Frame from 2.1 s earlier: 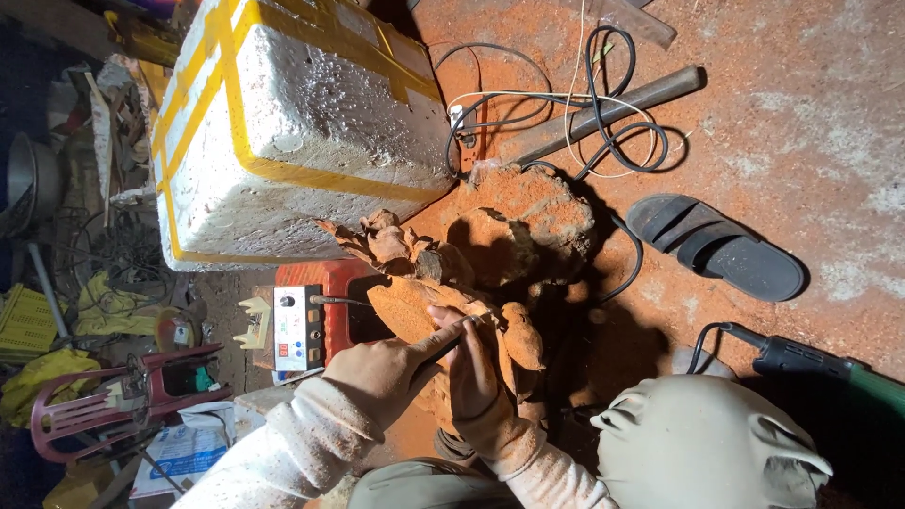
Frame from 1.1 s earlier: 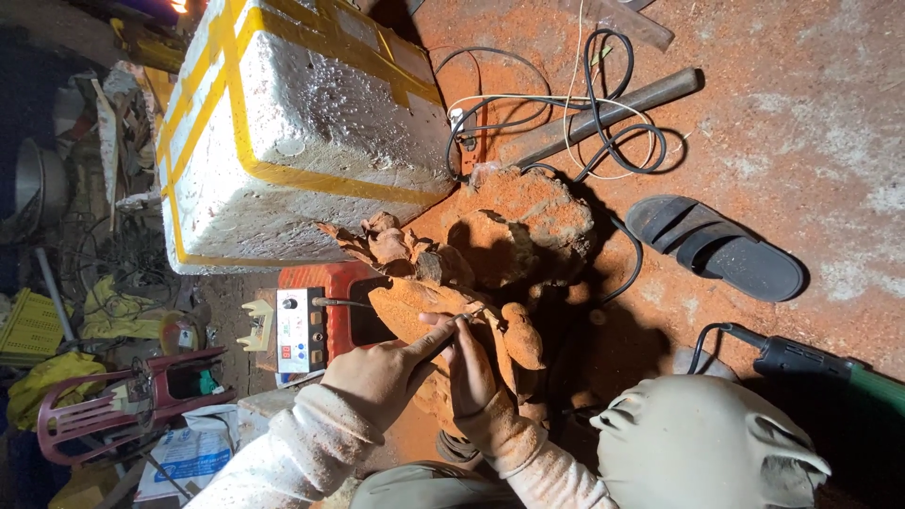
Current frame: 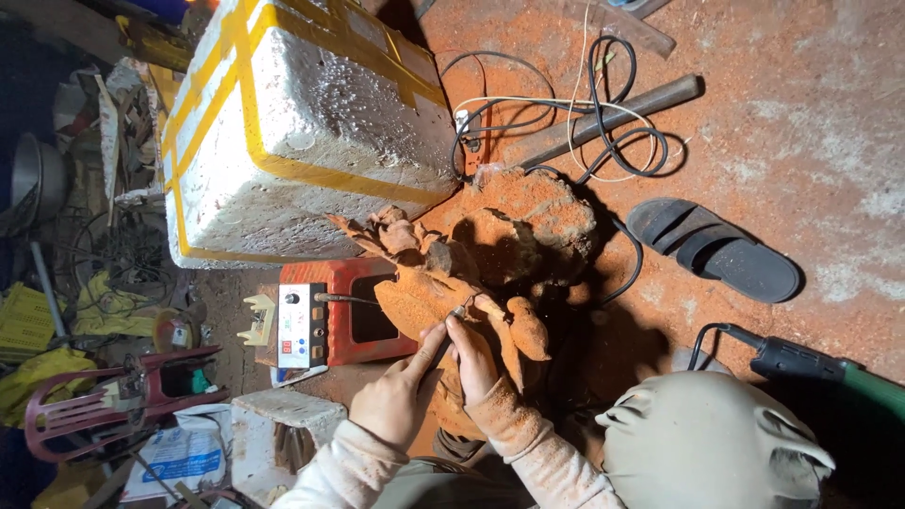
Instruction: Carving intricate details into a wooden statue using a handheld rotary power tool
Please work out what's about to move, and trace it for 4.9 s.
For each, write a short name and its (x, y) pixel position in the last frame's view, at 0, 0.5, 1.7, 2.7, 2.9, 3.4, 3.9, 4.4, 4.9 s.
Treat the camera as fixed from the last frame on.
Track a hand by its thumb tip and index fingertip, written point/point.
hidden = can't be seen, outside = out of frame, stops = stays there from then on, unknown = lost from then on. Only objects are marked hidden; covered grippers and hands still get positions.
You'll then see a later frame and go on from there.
black rotary carving handpiece: (434, 361) (485, 372) (579, 306) (578, 311) (577, 311) (573, 313) (572, 312) (581, 313) (582, 314)
left hand: (437, 373)/(439, 326) (495, 397)/(467, 353) (594, 318)/(569, 287) (592, 323)/(561, 283) (592, 323)/(561, 284) (591, 325)/(560, 284) (581, 327)/(555, 287) (606, 322)/(571, 282) (609, 321)/(575, 282)
right hand: (456, 322)/(427, 339) (472, 343)/(482, 353) (507, 283)/(538, 280) (499, 280)/(527, 274) (498, 282)/(526, 276) (492, 280)/(528, 282) (495, 276)/(529, 271) (502, 282)/(530, 282) (500, 287)/(527, 285)

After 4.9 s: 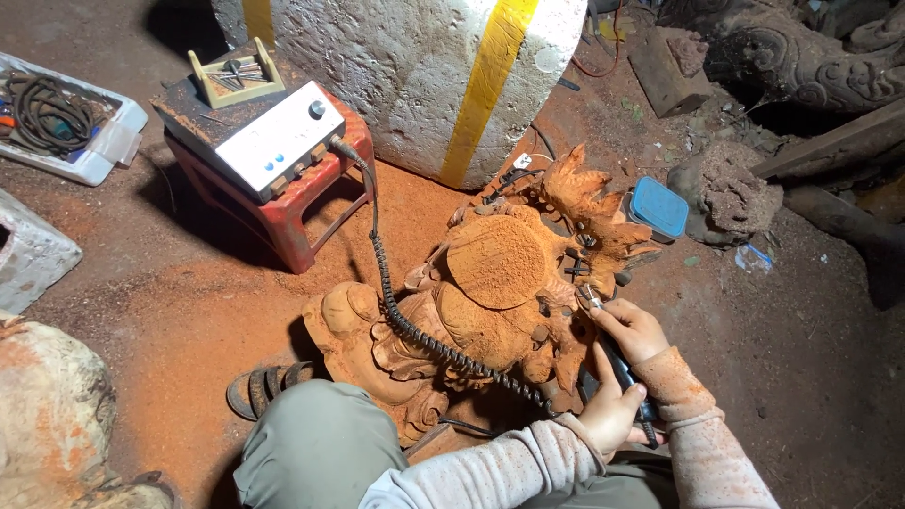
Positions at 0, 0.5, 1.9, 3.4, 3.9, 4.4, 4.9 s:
left hand: (640, 385)/(602, 345) (646, 395)/(603, 352) (648, 397)/(606, 356) (646, 388)/(606, 347) (645, 387)/(604, 344) (640, 384)/(601, 341) (638, 380)/(602, 327)
right hand: (598, 313)/(595, 324) (603, 319)/(596, 324) (606, 320)/(598, 327) (602, 315)/(601, 328) (604, 311)/(599, 321) (599, 308)/(598, 323) (608, 300)/(604, 304)

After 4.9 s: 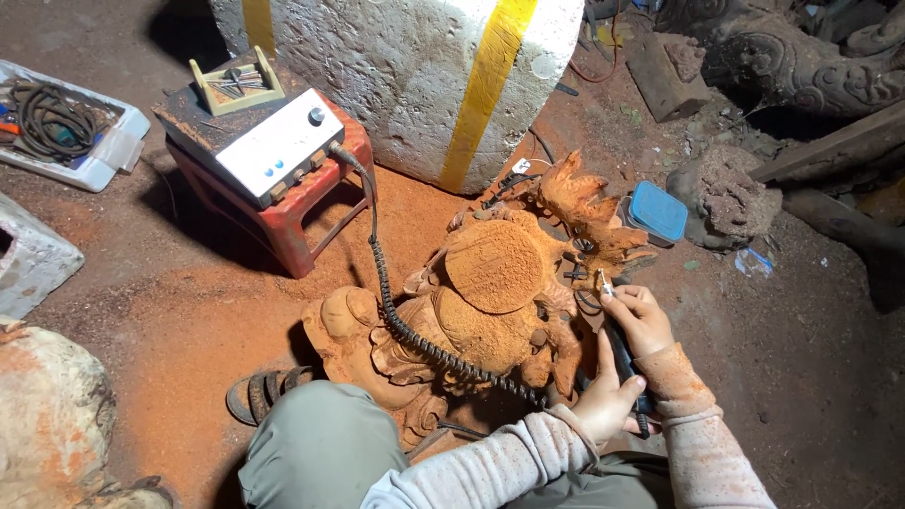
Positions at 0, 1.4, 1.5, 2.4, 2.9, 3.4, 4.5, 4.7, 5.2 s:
black rotary carving handpiece: (624, 362) (622, 357) (620, 359) (615, 350) (609, 346) stops
left hand: (637, 382)/(601, 328) (637, 374)/(597, 332) (635, 373)/(596, 334) (630, 367)/(594, 324) (625, 365)/(590, 322) stops
right hand: (606, 302)/(603, 306) (602, 298)/(602, 300) (598, 300)/(599, 303) (598, 291)/(602, 297) (592, 290)/(597, 297) stops

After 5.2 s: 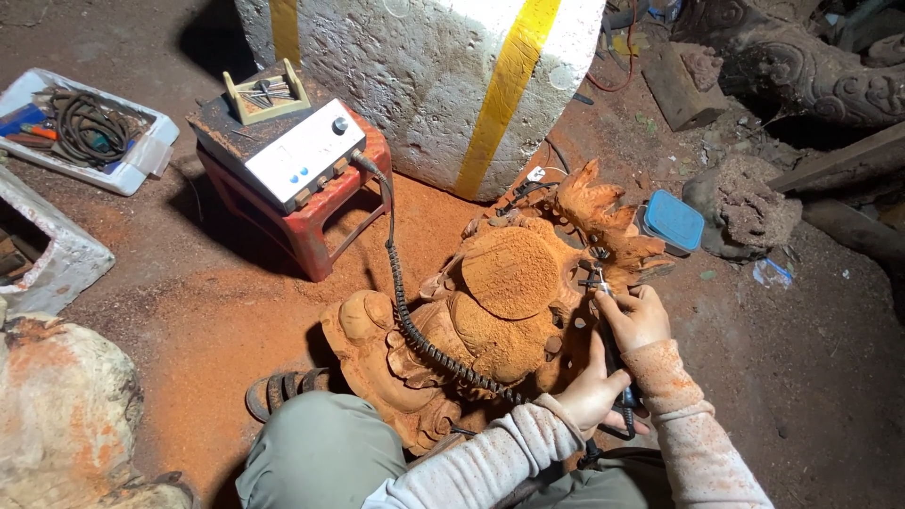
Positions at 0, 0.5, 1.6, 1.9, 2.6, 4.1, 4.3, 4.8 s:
left hand: (628, 371)/(602, 328) (631, 374)/(602, 332) (636, 386)/(601, 346) (636, 382)/(606, 336) (633, 377)/(602, 330) (636, 377)/(605, 322) stops
right hand: (599, 296)/(606, 306) (601, 299)/(609, 308) (604, 312)/(608, 317) (607, 305)/(612, 310) (610, 297)/(617, 303) (618, 294)/(620, 305) stops

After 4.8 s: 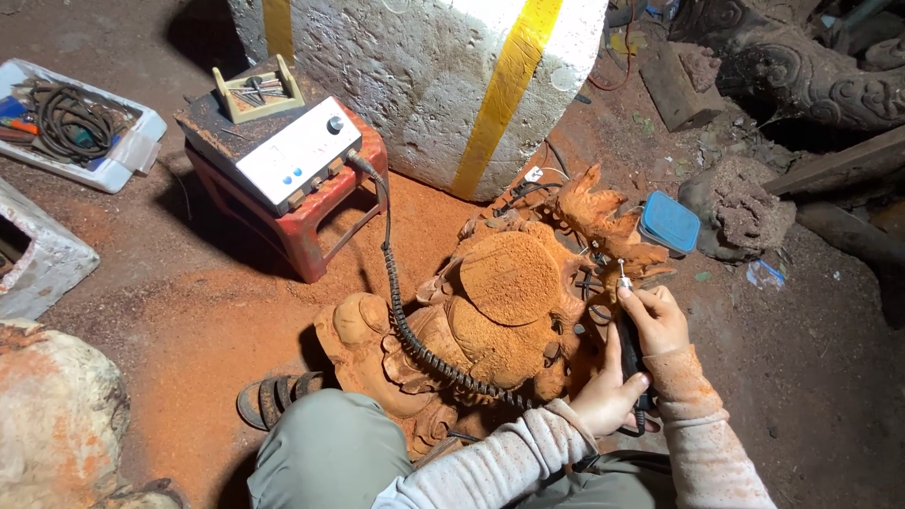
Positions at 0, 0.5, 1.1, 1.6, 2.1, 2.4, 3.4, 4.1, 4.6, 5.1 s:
black rotary carving handpiece: (631, 353) (626, 348) (624, 348) (622, 347) (620, 344) (618, 341) (617, 355) (614, 354) (595, 347) (518, 276)
left hand: (641, 379)/(610, 323) (636, 372)/(604, 318) (638, 373)/(605, 317) (635, 371)/(602, 318) (632, 368)/(600, 316) (630, 365)/(597, 314) (629, 373)/(599, 322) (629, 377)/(598, 322) (602, 377)/(593, 316) (528, 295)/(530, 271)
right hand: (622, 296)/(621, 305) (618, 290)/(616, 298) (615, 292)/(614, 301) (612, 292)/(611, 299) (609, 289)/(608, 294) (608, 286)/(607, 294) (606, 298)/(605, 309) (603, 298)/(600, 308) (603, 303)/(598, 311) (543, 265)/(523, 267)

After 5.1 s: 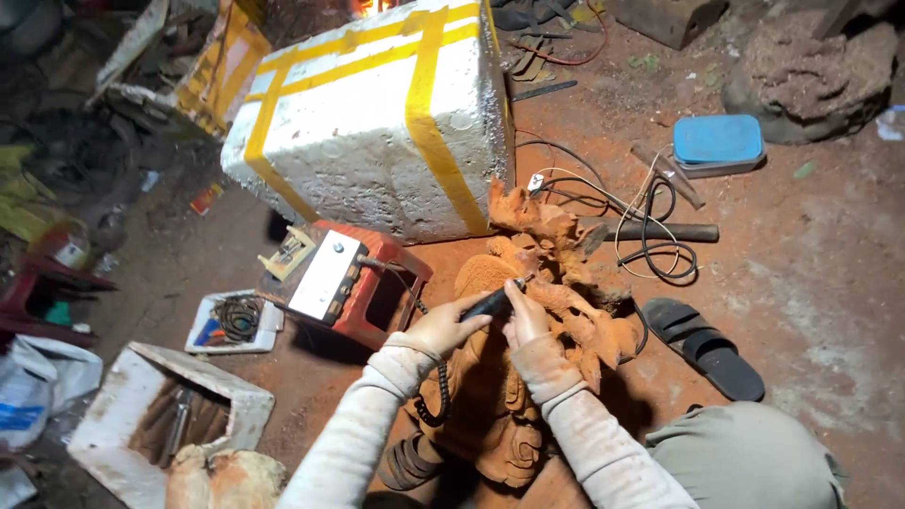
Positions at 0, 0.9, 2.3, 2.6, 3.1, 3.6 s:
black rotary carving handpiece: (485, 305) (489, 304) (489, 330) (503, 337) (504, 344) (507, 346)
left hand: (487, 322)/(489, 297) (500, 315)/(495, 289) (497, 340)/(494, 317) (512, 352)/(507, 316) (511, 361)/(505, 326) (507, 366)/(506, 331)
right hand: (508, 281)/(501, 290) (509, 273)/(500, 287) (510, 300)/(498, 316) (517, 298)/(509, 326) (520, 310)/(511, 336) (528, 314)/(512, 331)

